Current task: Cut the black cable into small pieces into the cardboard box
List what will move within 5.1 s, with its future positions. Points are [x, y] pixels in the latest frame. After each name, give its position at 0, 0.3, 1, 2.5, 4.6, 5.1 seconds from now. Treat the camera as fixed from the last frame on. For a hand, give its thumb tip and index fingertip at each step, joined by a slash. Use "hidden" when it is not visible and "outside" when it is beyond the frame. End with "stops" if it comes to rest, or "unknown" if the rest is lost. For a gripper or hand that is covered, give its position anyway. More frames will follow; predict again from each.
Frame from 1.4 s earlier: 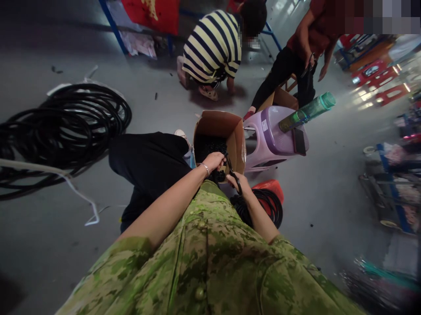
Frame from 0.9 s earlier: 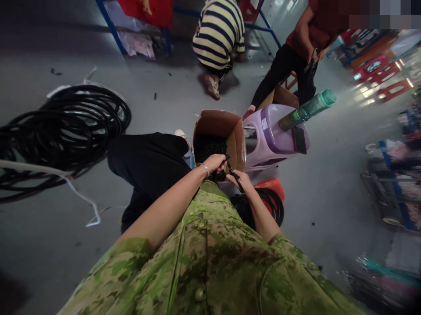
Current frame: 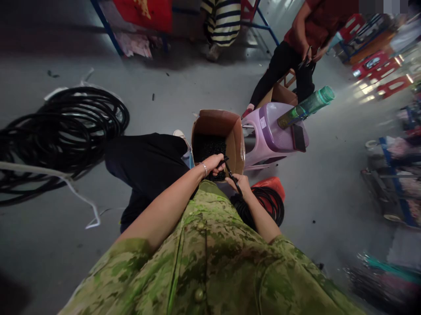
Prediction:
black cable: [216, 170] [216, 171] [216, 172] [218, 172] [220, 162] [222, 160]
left hand: [225, 159]/[225, 165] [225, 158]/[224, 164] [223, 158]/[220, 159] [222, 161]/[220, 161] [223, 149]/[219, 151] [226, 153]/[224, 153]
right hand: [225, 178]/[231, 185] [223, 177]/[230, 185] [222, 173]/[226, 182] [221, 174]/[224, 184] [223, 177]/[221, 183] [222, 175]/[220, 180]

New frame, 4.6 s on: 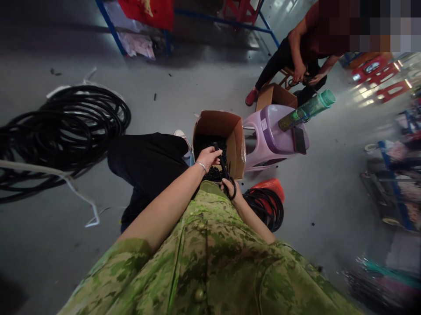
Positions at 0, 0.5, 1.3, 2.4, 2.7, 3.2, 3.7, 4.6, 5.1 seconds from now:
black cable: [221, 163] [222, 160] [218, 167] [213, 175] [212, 175] [212, 176] [212, 176] [212, 176] [217, 173]
left hand: [224, 150]/[220, 152] [227, 154]/[225, 154] [215, 143]/[221, 153] [224, 156]/[225, 160] [224, 157]/[226, 161] [224, 158]/[226, 162] [224, 159]/[224, 164] [224, 160]/[225, 163] [227, 157]/[224, 159]
right hand: [223, 178]/[222, 184] [222, 175]/[220, 181] [227, 177]/[230, 179] [226, 175]/[227, 178] [226, 175]/[228, 178] [225, 174]/[228, 179] [226, 174]/[228, 178] [226, 175]/[232, 184] [226, 173]/[231, 182]

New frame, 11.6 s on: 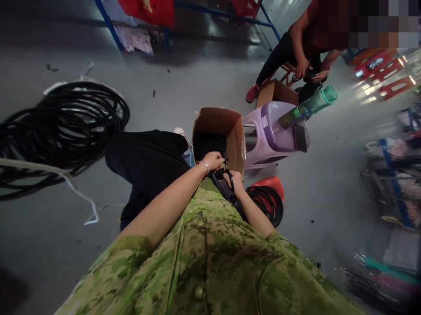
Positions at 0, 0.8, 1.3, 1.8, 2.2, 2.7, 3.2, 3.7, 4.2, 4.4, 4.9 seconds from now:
black cable: [215, 176] [221, 171] [226, 169] [224, 171] [224, 169] [224, 169] [223, 168] [224, 168] [226, 166] [227, 163] [216, 167]
left hand: [223, 161]/[224, 164] [226, 154]/[223, 155] [228, 154]/[221, 154] [231, 156]/[226, 152] [232, 158]/[232, 153] [233, 156]/[233, 154] [232, 156]/[234, 155] [233, 155]/[234, 152] [235, 156]/[237, 153] [235, 154]/[236, 152] [226, 144]/[226, 151]

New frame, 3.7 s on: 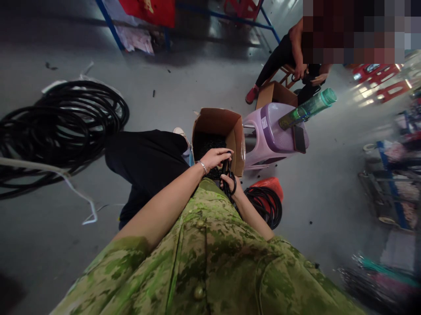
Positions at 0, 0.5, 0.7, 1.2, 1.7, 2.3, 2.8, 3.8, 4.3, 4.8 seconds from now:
black cable: [224, 168] [225, 166] [227, 163] [216, 167] [214, 171] stops
left hand: [233, 155]/[234, 153] [235, 156]/[236, 154] [235, 154]/[235, 153] [226, 145]/[226, 151] [228, 153]/[225, 157] [227, 155]/[227, 160] stops
right hand: [221, 175]/[223, 178] [224, 173]/[228, 177] [225, 169]/[227, 173] [225, 171]/[227, 175] [223, 174]/[226, 175] [226, 172]/[227, 175] [226, 171]/[228, 173] [226, 169]/[227, 172] [228, 169]/[227, 177] [225, 171]/[226, 180]

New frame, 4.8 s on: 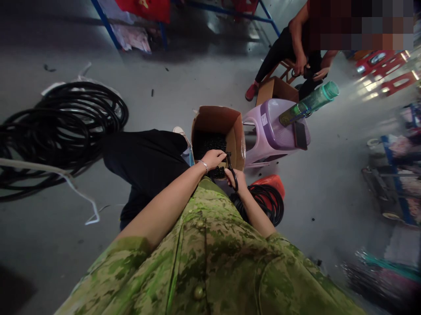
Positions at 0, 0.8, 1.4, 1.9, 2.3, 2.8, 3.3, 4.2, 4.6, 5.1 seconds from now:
black cable: [214, 171] [215, 173] [215, 173] [215, 171] [213, 171] [214, 171] [213, 170] [218, 164] [217, 165] [215, 169]
left hand: [227, 155]/[226, 161] [228, 158]/[228, 163] [228, 161]/[226, 167] [225, 156]/[225, 162] [224, 157]/[223, 160] [226, 157]/[223, 161] [223, 153]/[221, 158] [229, 147]/[232, 155] [228, 148]/[230, 155] [228, 152]/[229, 159]
right hand: [225, 169]/[226, 178] [227, 169]/[229, 179] [227, 169]/[228, 178] [225, 168]/[229, 179] [225, 170]/[228, 180] [227, 167]/[229, 178] [224, 170]/[228, 180] [230, 169]/[230, 174] [229, 168]/[232, 171] [229, 168]/[232, 171]

